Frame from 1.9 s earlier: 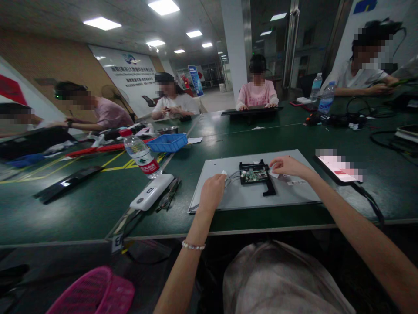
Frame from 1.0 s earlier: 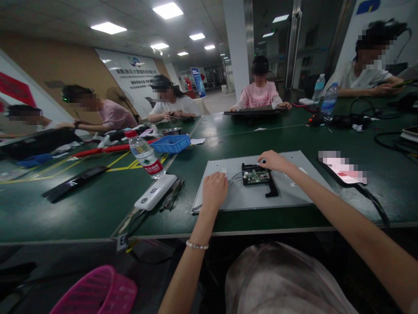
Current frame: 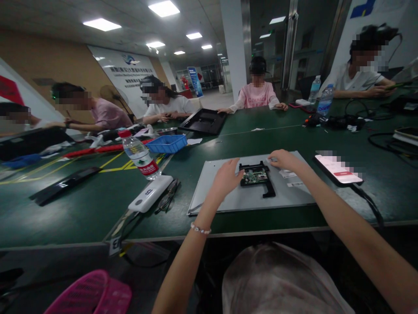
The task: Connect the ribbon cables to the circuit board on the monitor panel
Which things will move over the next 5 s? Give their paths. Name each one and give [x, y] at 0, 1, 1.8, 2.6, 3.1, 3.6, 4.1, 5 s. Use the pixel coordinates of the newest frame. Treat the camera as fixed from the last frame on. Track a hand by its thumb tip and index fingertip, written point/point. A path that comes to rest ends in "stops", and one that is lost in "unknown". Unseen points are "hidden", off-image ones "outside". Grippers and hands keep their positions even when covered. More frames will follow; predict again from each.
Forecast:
short white tape strip: [270, 160] hidden [282, 171] [270, 175] stops
left hand: [242, 170]/[240, 159] [252, 175]/[246, 161] [251, 173]/[252, 161] [254, 174]/[260, 167] [263, 178]/[269, 173] [265, 182]/[272, 173] [266, 183]/[272, 178] [221, 173]/[224, 169]
right hand: [271, 163]/[268, 160] [258, 165]/[258, 168] [282, 173]/[279, 169] [271, 175]/[269, 175] [271, 175]/[270, 176] [272, 176]/[270, 176] [270, 177]/[268, 174] [270, 170]/[266, 172]

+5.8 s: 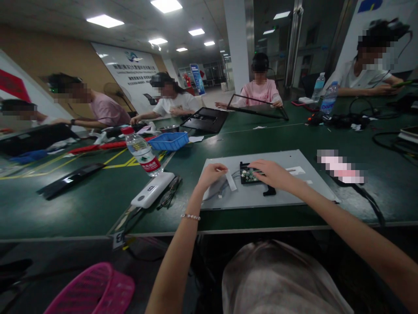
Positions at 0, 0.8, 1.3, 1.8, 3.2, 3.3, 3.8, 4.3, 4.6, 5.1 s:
long white tape strip: [231, 181] [230, 182] [225, 191] [227, 177] [228, 179] [228, 179] [228, 179] [224, 172] [219, 175] hidden
left hand: [228, 172]/[228, 172] [230, 181]/[231, 177] [230, 181]/[232, 177] [226, 190]/[234, 180] [231, 189]/[235, 182] [234, 189]/[236, 182] [235, 191]/[234, 185] [224, 182]/[226, 182] [222, 186]/[223, 188] [232, 178]/[231, 177]
right hand: [255, 174]/[246, 168] [233, 204]/[230, 194] [227, 214]/[229, 190] [230, 215]/[228, 191] [236, 216]/[230, 196] [240, 217]/[231, 201] [275, 177]/[270, 172] [278, 174]/[276, 176] [281, 172]/[280, 173] [284, 173]/[282, 173]

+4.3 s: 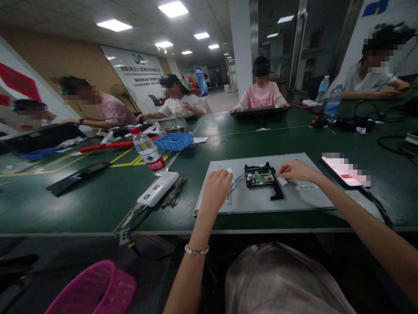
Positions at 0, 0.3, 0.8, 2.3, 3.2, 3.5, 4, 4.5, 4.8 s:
short white tape strip: [282, 181] [285, 176] [285, 177] [285, 168] stops
left hand: [229, 181]/[231, 182] [227, 186]/[228, 188] [237, 178]/[235, 177] [250, 166]/[248, 157] [247, 164]/[243, 153] [250, 169]/[248, 158] [251, 170]/[247, 159] [251, 170]/[248, 157] [252, 170]/[251, 158]
right hand: [282, 175]/[281, 177] [286, 173]/[285, 174] [289, 174]/[286, 175] [278, 164]/[276, 158] [276, 159]/[274, 158] [275, 156]/[275, 158] [262, 160]/[262, 162] [275, 158]/[271, 155] [284, 169]/[283, 166]

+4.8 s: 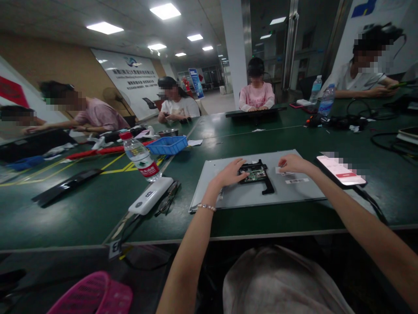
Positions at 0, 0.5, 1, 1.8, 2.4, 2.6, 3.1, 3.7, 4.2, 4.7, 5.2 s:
long white tape strip: hidden [218, 176] [218, 176] [218, 176] [220, 178] [219, 178] [227, 176] [231, 181] [233, 183] [234, 184] [230, 179]
short white tape strip: [278, 170] [272, 172] [267, 171] [268, 170] [264, 168] [264, 167] hidden hidden hidden hidden [276, 167]
left hand: [248, 174]/[247, 161] [252, 175]/[255, 162] [259, 176]/[268, 169] [261, 174]/[264, 163] [220, 171]/[221, 169] [216, 172]/[220, 171] [225, 170]/[226, 169] [232, 175]/[233, 175] [232, 181]/[230, 178] [232, 182]/[230, 179] [228, 172]/[226, 167]
right hand: [280, 171]/[279, 168] [273, 170]/[269, 171] [270, 172]/[263, 164] [270, 167]/[265, 163] [268, 168]/[262, 168] [267, 168]/[262, 168] [260, 170]/[254, 168] [239, 189]/[234, 188] [239, 197]/[233, 191] [242, 196]/[236, 193] [275, 166]/[272, 164]

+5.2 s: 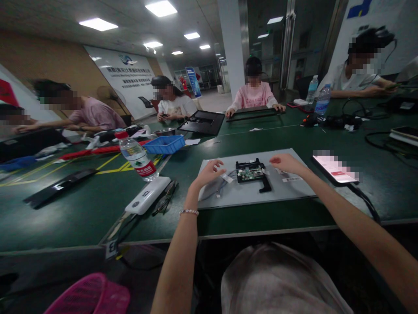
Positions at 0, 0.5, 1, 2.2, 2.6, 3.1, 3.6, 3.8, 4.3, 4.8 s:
long white tape strip: [227, 178] [233, 176] [230, 174] [229, 168] [230, 167] hidden hidden hidden hidden hidden
short white tape strip: [273, 166] [267, 169] [280, 171] [280, 171] [280, 171] hidden hidden hidden [278, 166] [278, 166]
left hand: [225, 171]/[224, 166] [225, 176]/[226, 176] [225, 175]/[223, 176] [225, 166]/[224, 161] [232, 168]/[233, 162] [244, 175]/[245, 168] stops
right hand: [272, 165]/[269, 163] [269, 170]/[268, 170] [273, 160]/[270, 155] [275, 156]/[272, 156] [270, 161]/[269, 160] [253, 157]/[253, 158] [246, 164]/[244, 165] [249, 162]/[246, 161] [277, 165]/[275, 161] [282, 166]/[280, 164]

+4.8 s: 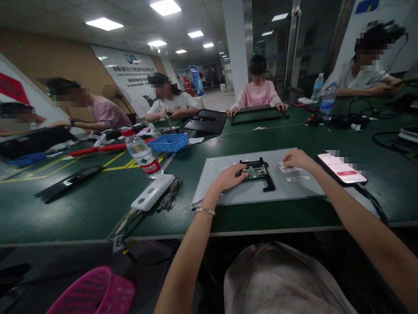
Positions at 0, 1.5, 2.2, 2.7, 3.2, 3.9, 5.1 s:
long white tape strip: hidden hidden [231, 166] [231, 169] [231, 179] stops
short white tape strip: [281, 165] [267, 168] [266, 165] [265, 164] hidden hidden hidden
left hand: [247, 174]/[249, 167] [247, 172]/[248, 165] [223, 169]/[222, 166] [226, 168]/[228, 168] [226, 173]/[229, 174] [226, 178]/[231, 177] [231, 182]/[230, 180]
right hand: [285, 164]/[283, 163] [269, 168]/[268, 168] [269, 166]/[266, 168] [266, 162]/[262, 164] [241, 184]/[232, 181] [235, 195]/[232, 192] [236, 202]/[235, 193]

